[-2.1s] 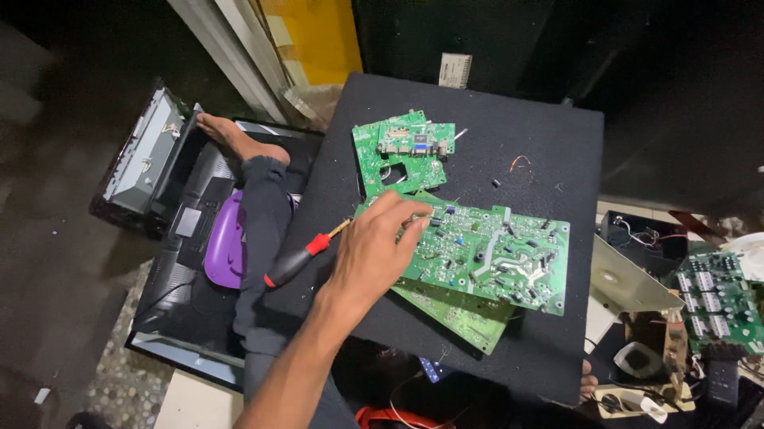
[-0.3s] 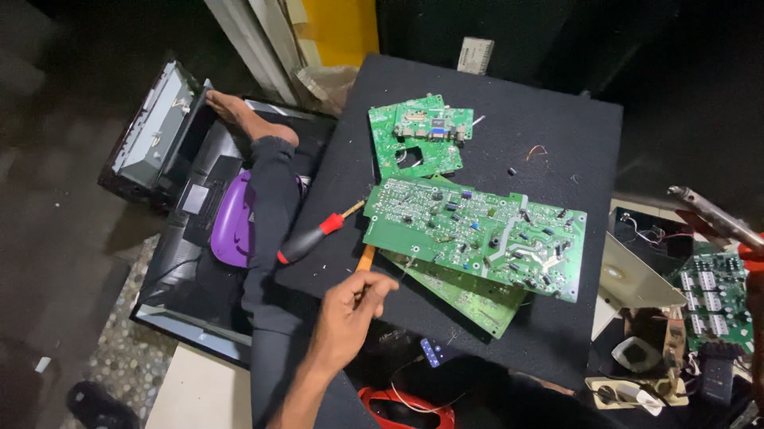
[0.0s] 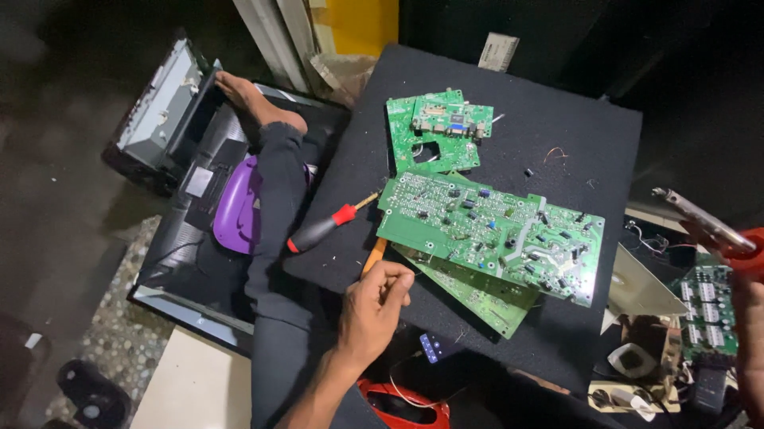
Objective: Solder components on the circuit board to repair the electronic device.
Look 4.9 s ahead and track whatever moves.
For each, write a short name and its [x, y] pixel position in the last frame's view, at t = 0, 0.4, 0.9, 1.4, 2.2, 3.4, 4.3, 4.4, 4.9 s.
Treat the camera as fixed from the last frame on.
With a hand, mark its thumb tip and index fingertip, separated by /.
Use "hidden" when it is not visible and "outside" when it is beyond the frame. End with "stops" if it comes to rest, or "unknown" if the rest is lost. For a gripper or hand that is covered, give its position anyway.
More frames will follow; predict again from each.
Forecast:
orange-handled soldering iron: hidden [709, 232] [631, 199] [572, 172] [606, 192] [713, 199] outside outside outside
thin solder wire: [415, 276] [429, 292] [386, 232] [414, 202] [430, 186] [535, 222] [588, 245] [590, 246] [571, 281]
left hand: [408, 280]/[409, 281] [420, 295]/[417, 296] [381, 233]/[379, 240] [411, 205]/[405, 204] [424, 189]/[424, 191] [526, 222]/[523, 223] [579, 245]/[576, 247] [581, 247]/[579, 252] [560, 275]/[558, 272]

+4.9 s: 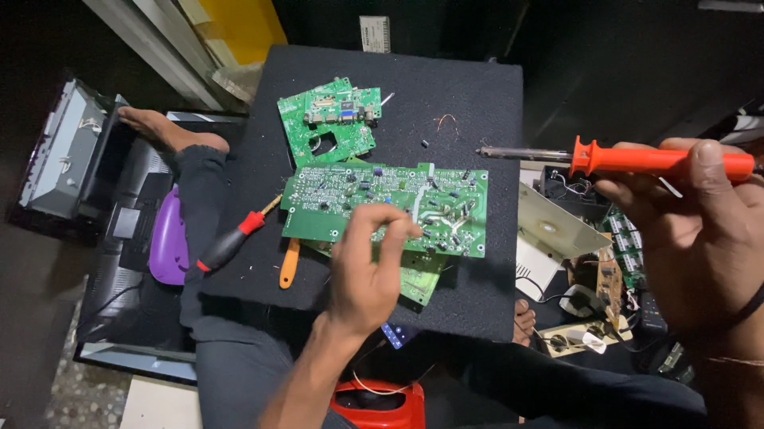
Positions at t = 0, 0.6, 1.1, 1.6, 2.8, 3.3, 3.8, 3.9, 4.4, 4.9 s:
orange-handled soldering iron: [611, 158] [589, 164] [571, 167] [564, 174] [574, 189] [570, 189] stops
thin solder wire: [417, 230] [385, 255] [408, 241] [434, 246] [451, 238] stops
left hand: [400, 226]/[408, 224] [382, 264]/[384, 260] [404, 247]/[401, 250] [429, 250]/[424, 258] [447, 243]/[438, 255] [450, 245]/[441, 257] [451, 244]/[442, 254] stops
right hand: [709, 143]/[664, 147] [676, 145]/[638, 150] [644, 145]/[618, 155] [638, 145]/[613, 154] [633, 154]/[625, 165] [624, 153]/[614, 165] [617, 152]/[605, 168] [617, 152]/[605, 168] [615, 151]/[599, 169] [611, 153]/[596, 172]

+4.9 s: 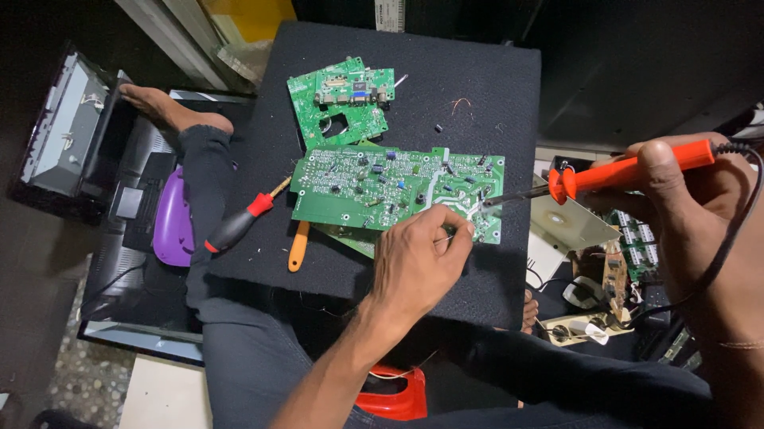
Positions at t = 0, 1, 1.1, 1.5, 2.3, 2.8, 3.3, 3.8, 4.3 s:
thin solder wire: [470, 222] [472, 217] [472, 217] [473, 214] [473, 209] [474, 209] [474, 208] [456, 204] [443, 207]
left hand: [466, 228]/[460, 239] [463, 223]/[460, 232] [462, 223]/[460, 230] [464, 219]/[462, 226] [466, 212]/[458, 220] [466, 211]/[457, 218] [468, 210]/[460, 218] [449, 210]/[448, 209] [436, 211]/[437, 212]

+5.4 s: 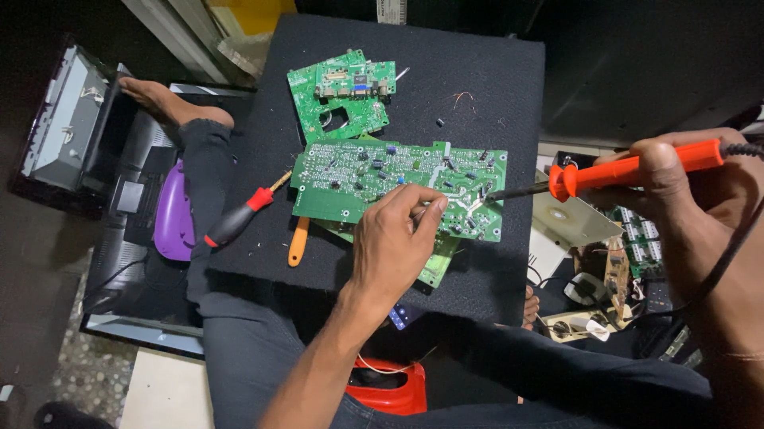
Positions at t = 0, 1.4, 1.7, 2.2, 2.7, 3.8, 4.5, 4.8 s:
orange-handled soldering iron: [592, 176] [588, 179] [588, 180] [595, 176] [620, 169] [632, 158] stops
thin solder wire: [446, 199] [446, 198] [446, 199] [446, 199] [464, 195] hidden hidden hidden
left hand: [440, 205]/[439, 206] [440, 205]/[440, 205] [440, 205]/[439, 206] [440, 205]/[439, 206] [459, 201]/[460, 194] [441, 206]/[478, 198] [451, 202]/[481, 196] [450, 201]/[483, 193]
right hand: [647, 138]/[639, 153] [642, 141]/[631, 155] [645, 141]/[635, 155] [656, 143]/[644, 149] [699, 142]/[675, 140] [714, 128]/[690, 131] stops

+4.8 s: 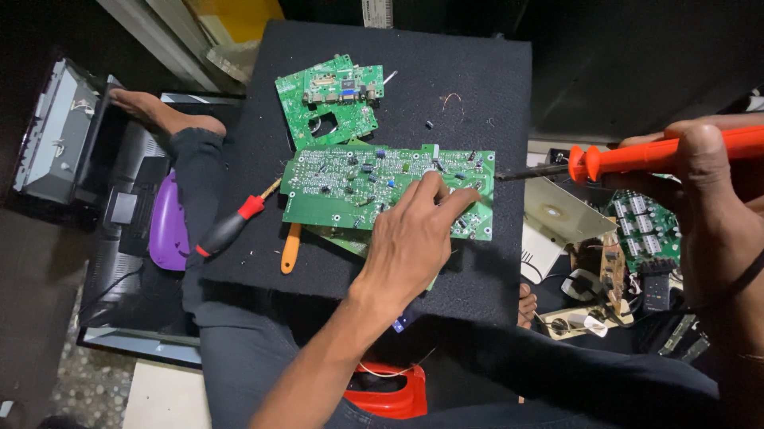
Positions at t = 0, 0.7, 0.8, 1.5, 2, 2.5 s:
orange-handled soldering iron: [617, 160] [622, 154] [622, 151] [583, 143] [587, 152] [583, 156]
thin solder wire: hidden [389, 210] [357, 218] [321, 249] [399, 217] [408, 209]
left hand: [439, 206]/[471, 197] [382, 216]/[382, 203] [352, 222]/[347, 222] [315, 254]/[317, 230] [391, 228]/[395, 211] [404, 219]/[404, 206]
right hand: [698, 131]/[671, 131] [704, 125]/[677, 129] [717, 124]/[676, 127] [667, 111]/[635, 114] [676, 119]/[642, 122] [665, 126]/[638, 130]

